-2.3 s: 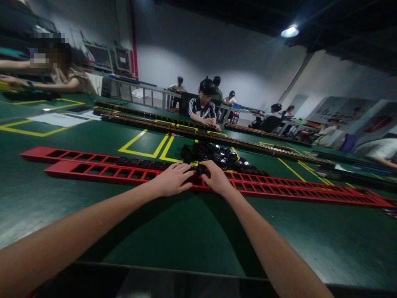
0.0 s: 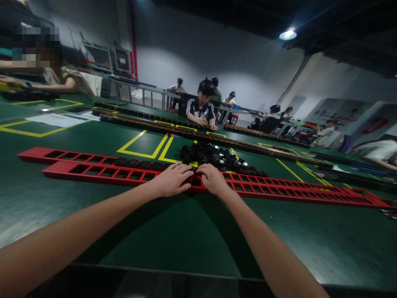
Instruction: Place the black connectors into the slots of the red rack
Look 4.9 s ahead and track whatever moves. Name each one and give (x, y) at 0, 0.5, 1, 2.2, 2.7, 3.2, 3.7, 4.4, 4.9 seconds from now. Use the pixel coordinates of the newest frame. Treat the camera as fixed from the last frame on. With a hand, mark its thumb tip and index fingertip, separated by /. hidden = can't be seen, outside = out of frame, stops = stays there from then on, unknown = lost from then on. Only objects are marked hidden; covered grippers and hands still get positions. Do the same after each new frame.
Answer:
black connector: hidden hidden hidden hidden (212, 165) (215, 164) (212, 166) (204, 170) (203, 170)
right hand: (203, 174)/(194, 174) (214, 169)/(220, 169) (215, 169)/(223, 169) (204, 170)/(203, 161) (203, 172)/(200, 165) (211, 168)/(210, 159) (210, 170)/(207, 162) (203, 175)/(199, 164) (203, 174)/(198, 164)

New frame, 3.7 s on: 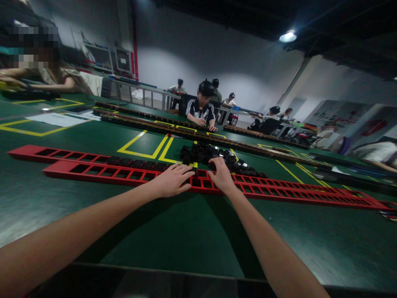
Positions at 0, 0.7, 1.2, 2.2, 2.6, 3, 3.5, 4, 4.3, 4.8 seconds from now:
black connector: (212, 166) (204, 171) stops
right hand: (210, 171)/(207, 163) (203, 176)/(199, 165) (203, 175)/(199, 165) (203, 175)/(198, 165) (203, 175)/(198, 165) (203, 175)/(199, 165) (203, 175)/(199, 165) (203, 175)/(198, 165) (202, 175)/(198, 172) (217, 168)/(217, 164)

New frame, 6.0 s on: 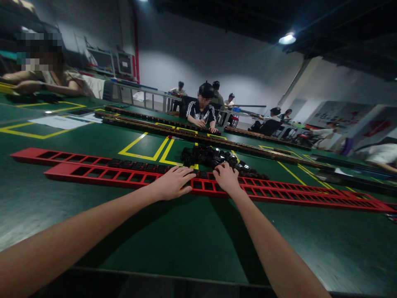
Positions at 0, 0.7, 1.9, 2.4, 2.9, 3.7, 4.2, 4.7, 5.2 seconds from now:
right hand: (215, 170)/(215, 170) (215, 169)/(214, 169) (214, 170)/(215, 167) (214, 170)/(215, 162) (212, 171)/(210, 163) (218, 173)/(213, 164) (217, 173)/(214, 167) (214, 175)/(210, 163) (217, 175)/(209, 168)

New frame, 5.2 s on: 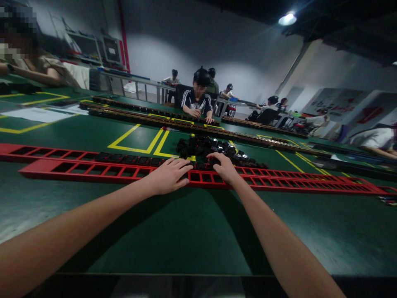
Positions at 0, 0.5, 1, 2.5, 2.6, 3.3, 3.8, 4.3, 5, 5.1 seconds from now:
red slotted rack: (200, 168) (200, 168) (200, 168) (200, 168) (200, 168) (200, 168) (200, 168) (200, 168) (181, 164) (179, 165)
red slotted rack: (211, 179) (211, 179) (211, 179) (211, 179) (211, 179) (211, 179) (211, 179) (211, 179) (202, 178) (200, 178)
right hand: (216, 166)/(207, 159) (207, 163)/(211, 160) (208, 158)/(212, 164) (213, 156)/(218, 167) (212, 157)/(216, 167) (227, 163)/(235, 164) (233, 165)/(239, 167) (230, 164)/(237, 166) (218, 163)/(224, 164) (215, 164)/(221, 166)

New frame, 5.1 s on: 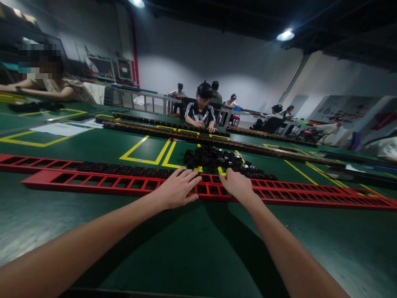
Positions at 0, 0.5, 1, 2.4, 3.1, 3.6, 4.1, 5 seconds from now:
red slotted rack: (207, 190) (205, 190) (205, 190) (205, 190) (198, 189) (192, 189) (185, 190) (183, 188)
right hand: (222, 175)/(227, 176) (247, 174)/(254, 176) (252, 172)/(263, 173) (258, 171)/(269, 175) (247, 170)/(258, 172) (235, 171)/(243, 169) (238, 172)/(245, 175) (226, 171)/(225, 169)

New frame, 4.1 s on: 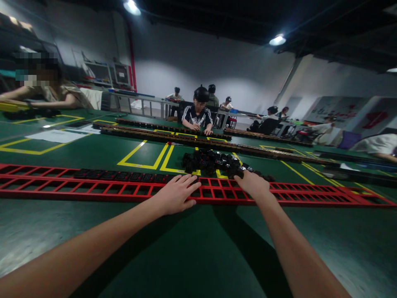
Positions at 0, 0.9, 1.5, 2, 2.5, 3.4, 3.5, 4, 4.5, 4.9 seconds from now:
right hand: (236, 174)/(243, 176) (224, 173)/(223, 171) (221, 175)/(220, 170) (220, 175)/(220, 169) (219, 175)/(219, 170) (219, 175)/(217, 172) (219, 175)/(217, 173) (225, 175)/(225, 174) (216, 176)/(213, 169) (213, 178)/(211, 173)

